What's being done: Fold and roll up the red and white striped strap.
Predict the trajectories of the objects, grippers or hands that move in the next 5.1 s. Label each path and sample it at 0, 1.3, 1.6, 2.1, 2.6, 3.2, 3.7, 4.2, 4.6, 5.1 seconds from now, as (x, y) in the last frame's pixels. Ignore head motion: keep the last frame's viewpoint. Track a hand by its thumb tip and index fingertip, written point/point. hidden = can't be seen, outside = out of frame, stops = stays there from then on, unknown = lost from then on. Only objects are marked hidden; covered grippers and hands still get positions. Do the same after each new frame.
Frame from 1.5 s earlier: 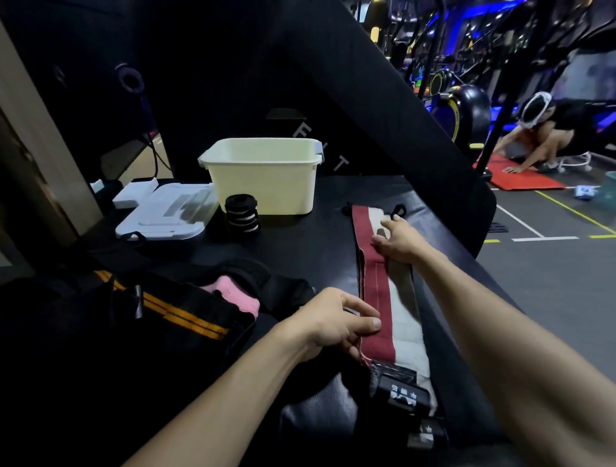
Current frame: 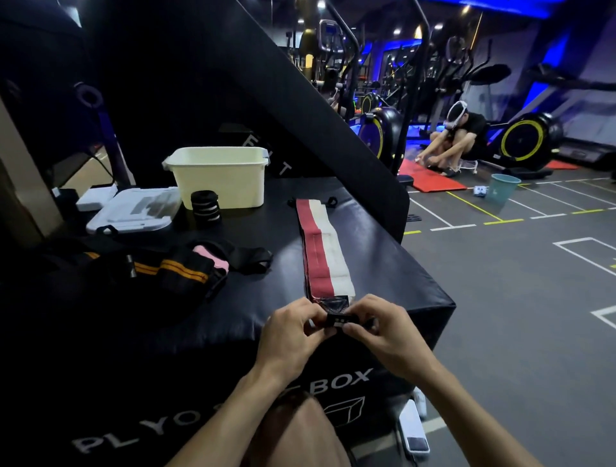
left hand: (336, 329)/(325, 318) (313, 246)/(302, 254) (303, 219)/(301, 226) (315, 277)/(316, 275) (321, 314)/(320, 309) (318, 306)/(317, 308) (322, 305)/(316, 302) (324, 304)/(317, 303) (320, 298)/(313, 308) (324, 309)/(318, 307)
right hand: (345, 328)/(345, 321) (344, 322)/(340, 313) (342, 308)/(339, 300) (329, 311)/(325, 300) (337, 315)/(339, 310) (331, 306)/(340, 313) (330, 302)/(345, 312) (328, 315)/(335, 310) (328, 305)/(337, 309) (325, 307)/(349, 315)

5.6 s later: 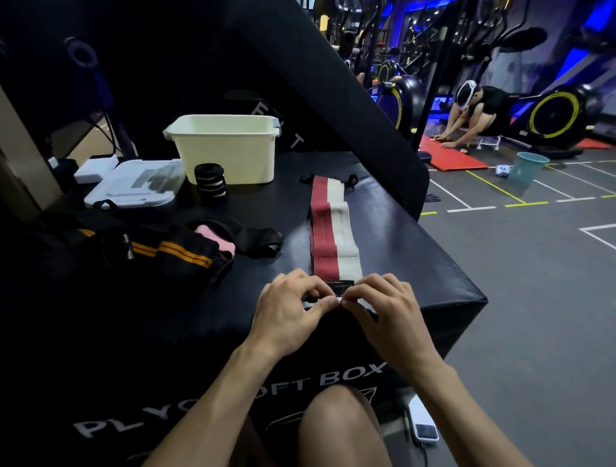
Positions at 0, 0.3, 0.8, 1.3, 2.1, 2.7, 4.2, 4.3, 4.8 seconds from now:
red and white striped strap: (334, 236) (334, 235) (337, 239) (336, 236) (333, 228) (333, 229) (339, 252) stops
left hand: (338, 298)/(332, 293) (341, 302)/(334, 288) (339, 305)/(334, 299) (336, 283)/(330, 293) (333, 276)/(332, 265) (331, 269)/(330, 266) (333, 202)/(324, 201) (330, 210)/(323, 208) (328, 220)/(330, 192)
right hand: (341, 304)/(346, 301) (345, 307)/(349, 298) (344, 306)/(344, 302) (338, 303)/(343, 290) (343, 266)/(338, 265) (331, 291)/(335, 263) (339, 313)/(342, 285) (339, 315)/(342, 287) (336, 322)/(342, 289)

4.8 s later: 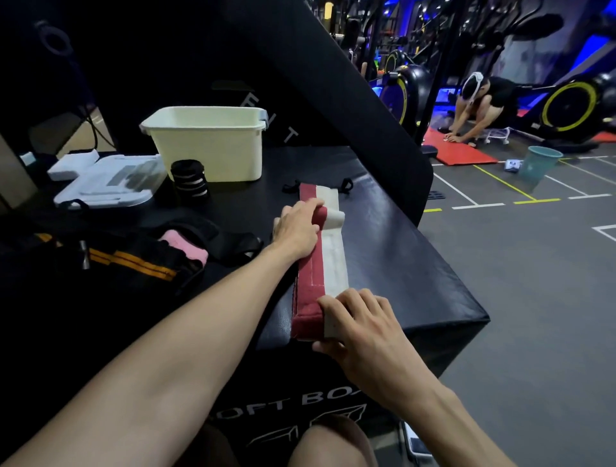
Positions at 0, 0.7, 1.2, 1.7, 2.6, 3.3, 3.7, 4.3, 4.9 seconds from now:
red and white striped strap: (322, 265) (322, 263) (323, 259) (322, 259) (322, 260) (323, 256) (326, 277) (322, 273) (319, 264)
left hand: (314, 223)/(318, 192) (316, 217)/(319, 203) (333, 218)/(331, 220) (329, 239)/(316, 220) (319, 282)/(294, 299) (309, 285)/(324, 260) (334, 286)/(330, 275) (334, 268)/(333, 253) (336, 248)/(334, 242)
right hand: (313, 344)/(322, 306) (312, 339)/(320, 301) (315, 335)/(319, 302) (314, 331)/(321, 296) (314, 345)/(316, 309) (312, 329)/(317, 303) (321, 351)/(322, 326) (311, 309)/(317, 303) (314, 276)/(312, 263)

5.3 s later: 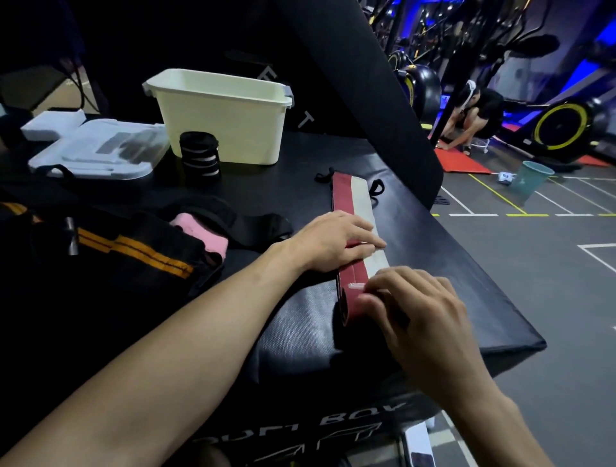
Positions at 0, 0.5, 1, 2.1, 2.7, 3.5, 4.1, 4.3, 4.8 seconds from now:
red and white striped strap: (359, 265) (359, 276) (354, 272) (351, 262) (358, 265) (365, 271) (363, 268) (360, 264) (360, 251)
left hand: (373, 246)/(385, 241) (373, 250)/(383, 254) (373, 251)/(376, 243) (352, 239)/(363, 235) (361, 248)/(366, 242) (368, 259)/(367, 245) (361, 243)/(359, 240) (359, 242)/(361, 241) (331, 236)/(361, 225)
right hand: (360, 294)/(372, 294) (365, 339)/(369, 292) (361, 290)/(354, 290) (348, 268)/(359, 271) (354, 327)/(352, 266) (363, 265)/(351, 270) (358, 240)/(356, 244) (349, 240)/(366, 237) (335, 297)/(352, 226)

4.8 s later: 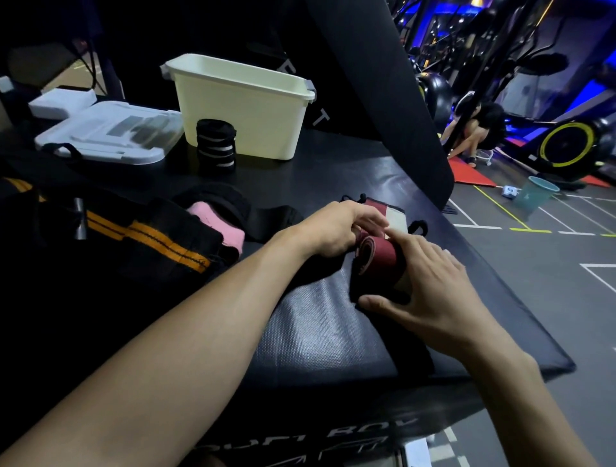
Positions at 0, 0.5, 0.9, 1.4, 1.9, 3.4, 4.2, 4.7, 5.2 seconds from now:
red and white striped strap: (385, 255) (408, 246) (441, 267) (439, 257) (433, 265) (451, 274) (423, 251) (416, 249) (436, 253)
left hand: (351, 237)/(384, 228) (357, 257)/(387, 248) (413, 250)/(405, 242) (434, 240)/(430, 225) (446, 276)/(443, 237) (427, 251)/(437, 223) (429, 245)/(420, 214) (435, 250)/(406, 219) (420, 235)/(422, 221)
right hand: (359, 302)/(380, 228) (395, 271)/(410, 241) (463, 259)/(433, 250) (485, 242)/(429, 242) (417, 286)/(433, 240) (463, 288)/(438, 246) (443, 264)/(461, 252) (401, 270)/(440, 249) (407, 270)/(457, 252)

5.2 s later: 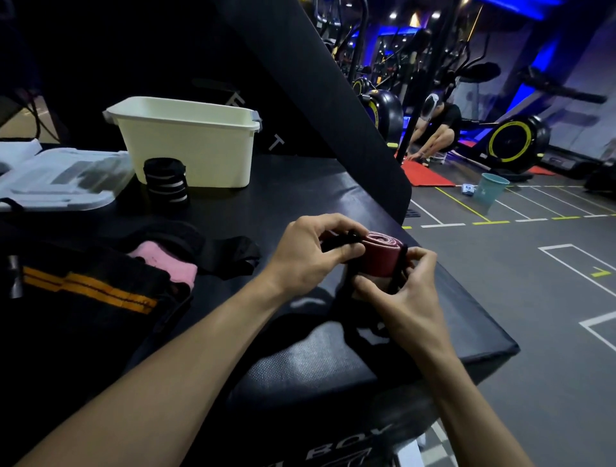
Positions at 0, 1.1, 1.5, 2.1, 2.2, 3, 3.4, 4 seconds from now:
red and white striped strap: (377, 262) (382, 262) (380, 262) (379, 261) (379, 261) (371, 262) (354, 266) (358, 261)
left hand: (360, 247)/(361, 233) (334, 220)/(334, 246) (341, 201)/(346, 232) (337, 214)/(329, 242) (340, 208)/(333, 237) (336, 223)/(331, 240) (342, 221)/(344, 241) (332, 223)/(336, 243)
right hand: (354, 281)/(396, 258) (358, 278)/(402, 255) (355, 278)/(398, 254) (355, 279)/(398, 252) (357, 279)/(400, 252) (355, 267)/(383, 246) (360, 271)/(353, 243) (375, 249)/(361, 234)

